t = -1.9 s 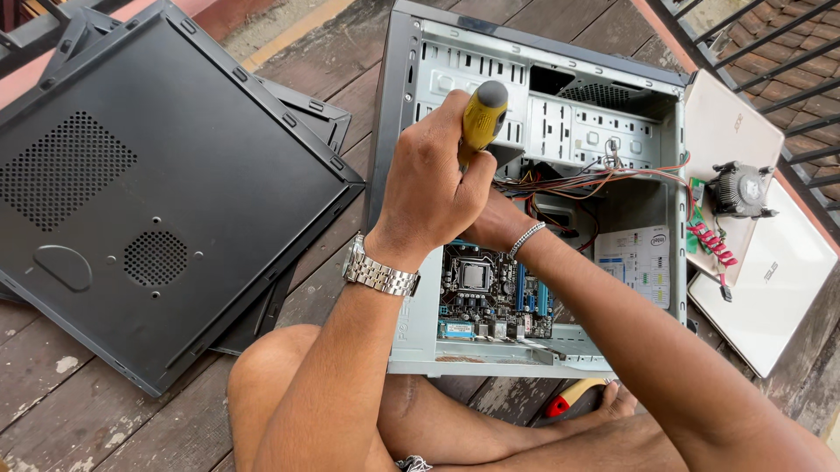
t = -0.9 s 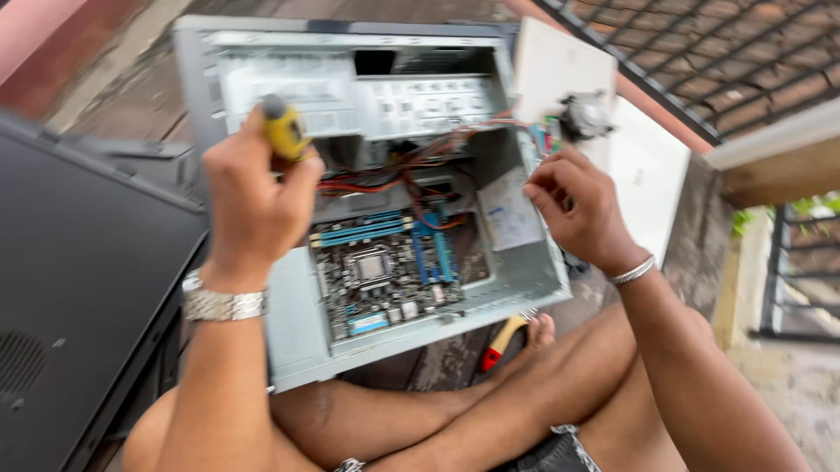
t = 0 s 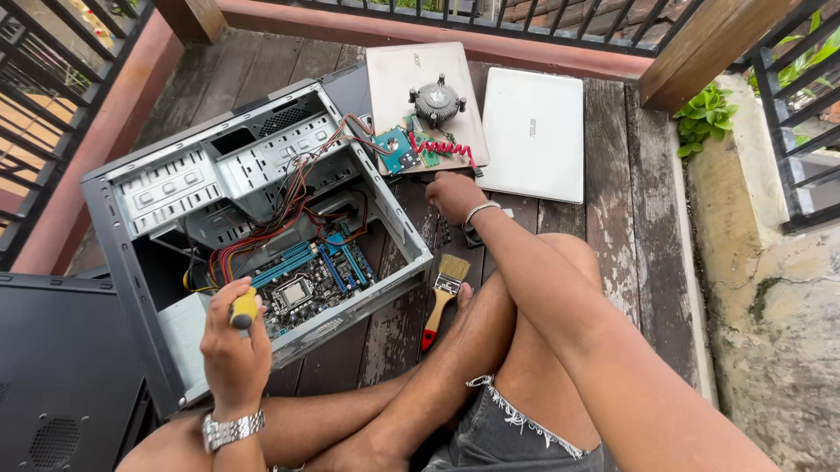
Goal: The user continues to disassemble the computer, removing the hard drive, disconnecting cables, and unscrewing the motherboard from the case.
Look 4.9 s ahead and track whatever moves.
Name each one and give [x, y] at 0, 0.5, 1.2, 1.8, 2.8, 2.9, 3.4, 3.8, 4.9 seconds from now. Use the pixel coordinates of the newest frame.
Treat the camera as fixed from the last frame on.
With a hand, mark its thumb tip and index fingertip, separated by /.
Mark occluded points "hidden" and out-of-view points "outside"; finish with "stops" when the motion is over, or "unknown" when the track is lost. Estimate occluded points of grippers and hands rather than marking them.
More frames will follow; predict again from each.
yellow-handled screwdriver: [245, 308] [255, 279] [278, 271] [346, 234] [345, 245] [341, 253] [347, 254] [341, 250] [340, 248]
left hand: [257, 304]/[245, 288] [270, 287]/[251, 279] [300, 285]/[288, 283] [349, 260]/[345, 244] [353, 256]/[347, 263] [350, 259]/[354, 242] [362, 267]/[360, 259] [358, 252]/[350, 262] [361, 251]/[341, 259]
right hand: [432, 197]/[428, 203] [350, 218]/[345, 210] [273, 286]/[257, 263] [336, 240]/[323, 215] [332, 251]/[327, 233] [330, 264]/[326, 239] [340, 257]/[330, 250] [336, 261]/[322, 240] [336, 253]/[320, 232]

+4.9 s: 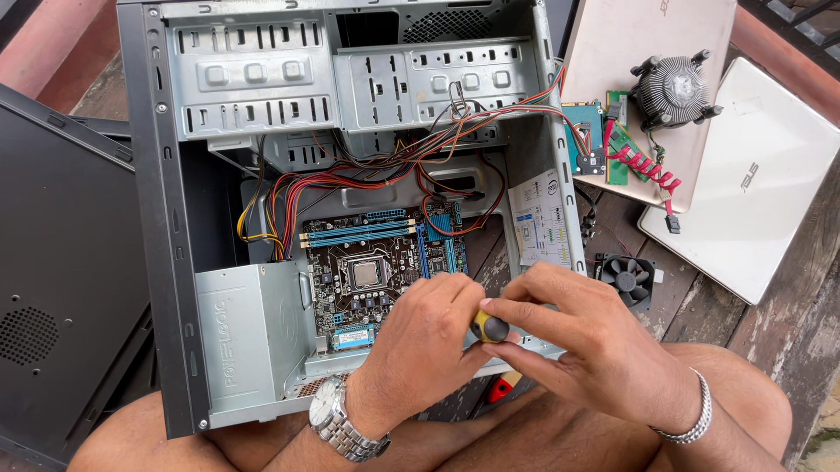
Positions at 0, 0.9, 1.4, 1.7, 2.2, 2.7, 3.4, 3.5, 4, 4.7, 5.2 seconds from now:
yellow-handled screwdriver: [490, 325] [488, 304] [491, 309] [484, 310] [452, 278] [377, 288] [369, 276] [370, 278] [397, 277] [464, 331] [460, 325]
left hand: [508, 331]/[473, 324] [489, 318]/[494, 282] [480, 324]/[486, 285] [483, 324]/[479, 308] [469, 299]/[465, 276] [389, 299]/[380, 279] [378, 286]/[374, 266] [381, 290]/[375, 268] [420, 306]/[406, 284] [456, 345]/[461, 316] [448, 337]/[461, 315]
right hand: [492, 351]/[482, 306] [492, 332]/[477, 295] [492, 339]/[479, 299] [512, 324]/[477, 306] [521, 278]/[502, 253] [480, 304]/[472, 291] [568, 206]/[553, 207] [560, 206]/[548, 203] [587, 180]/[587, 194] [447, 360]/[455, 323] [449, 349]/[456, 311]

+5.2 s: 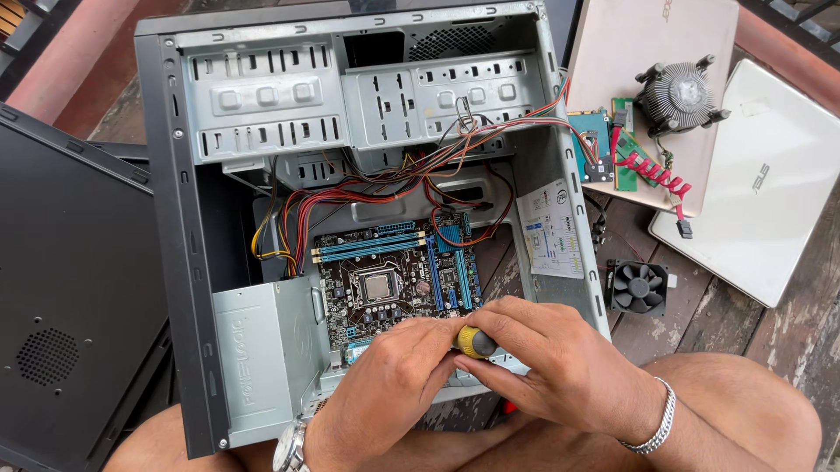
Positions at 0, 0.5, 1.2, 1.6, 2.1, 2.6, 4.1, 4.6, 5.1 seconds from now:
yellow-handled screwdriver: [472, 341] [470, 342] [466, 357] [463, 341] [463, 339] [465, 341] [467, 346] [463, 345] [387, 302]
left hand: [461, 353]/[473, 330] [459, 352]/[473, 326] [449, 368]/[484, 346] [477, 365]/[478, 313] [471, 359]/[469, 307] [469, 356]/[475, 302] [478, 353]/[479, 293] [463, 350]/[461, 343] [410, 315]/[414, 304]
right hand: [462, 366]/[468, 327] [460, 363]/[467, 327] [446, 375]/[479, 359] [469, 370]/[465, 330] [463, 369]/[463, 322] [465, 365]/[452, 321] [482, 360]/[440, 330] [482, 361]/[442, 330] [501, 303]/[478, 281]

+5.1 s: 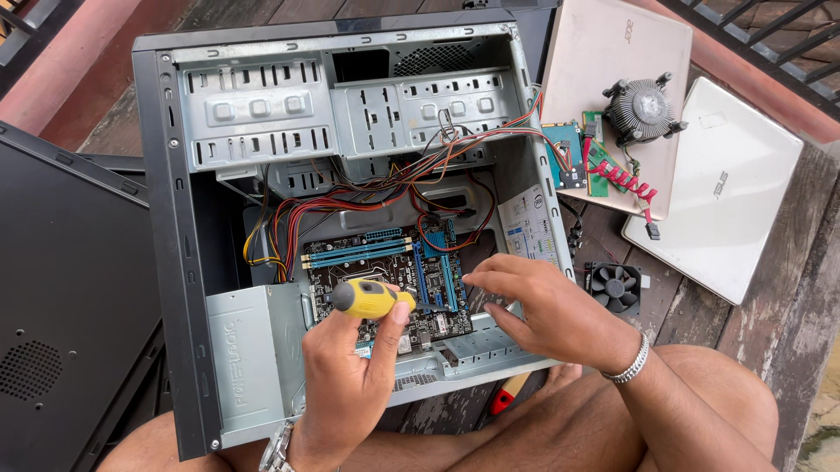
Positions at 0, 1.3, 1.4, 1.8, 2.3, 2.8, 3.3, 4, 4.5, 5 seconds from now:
yellow-handled screwdriver: [377, 300] [367, 290] [367, 291] [364, 291] [354, 302] [354, 310] [288, 366] [121, 311] [148, 318] [131, 322]
left hand: [398, 311]/[402, 303] [370, 291]/[372, 282] [371, 294]/[374, 287] [374, 290]/[378, 287] [379, 310]/[376, 301] [382, 316]/[380, 319] [291, 369]/[305, 348] [98, 319]/[129, 294] [140, 323]/[172, 309] [117, 331]/[154, 313]
right hand: [485, 303]/[462, 282] [540, 223]/[532, 222] [547, 226]/[538, 221] [574, 210]/[578, 223] unknown

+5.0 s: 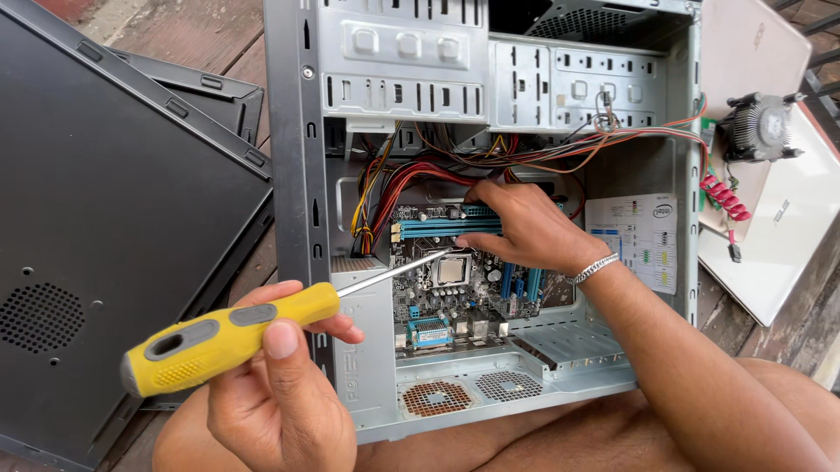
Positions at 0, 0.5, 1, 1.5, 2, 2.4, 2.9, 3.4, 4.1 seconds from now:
yellow-handled screwdriver: [282, 315] [255, 324] [180, 340] [247, 412] outside [427, 459] outside outside [344, 444]
motherboard with blue slots: [475, 273] [497, 272] [634, 260] outside [640, 458] [597, 463] [555, 445] [519, 414] [500, 370]
left hand: [281, 330]/[296, 301] [220, 343]/[261, 304] [102, 392]/[179, 316] [248, 438]/[258, 372] outside/[523, 471] outside/[441, 379] outside/[450, 414] [452, 460]/[405, 398] [416, 433]/[379, 393]
right hand: [460, 243]/[473, 202] [495, 238]/[522, 221] [701, 195]/[676, 202] outside [691, 367]/[665, 340] [701, 450]/[677, 434] [657, 432]/[637, 379] outside outside

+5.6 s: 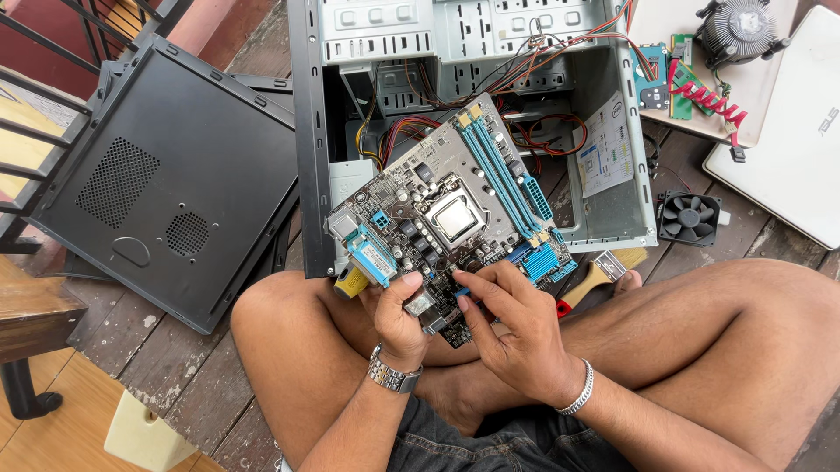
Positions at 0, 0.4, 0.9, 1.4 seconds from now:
yellow-handled screwdriver: [353, 279] [353, 280] [300, 278] [300, 266]
motherboard with blue slots: [453, 220] [453, 221] [393, 210] [416, 230]
left hand: [410, 277]/[373, 244] [410, 277]/[373, 245] [356, 267]/[330, 242] [364, 278]/[334, 242]
right hand: [464, 296]/[455, 271] [465, 297]/[456, 274] [590, 385]/[577, 379] [528, 283]/[528, 274]

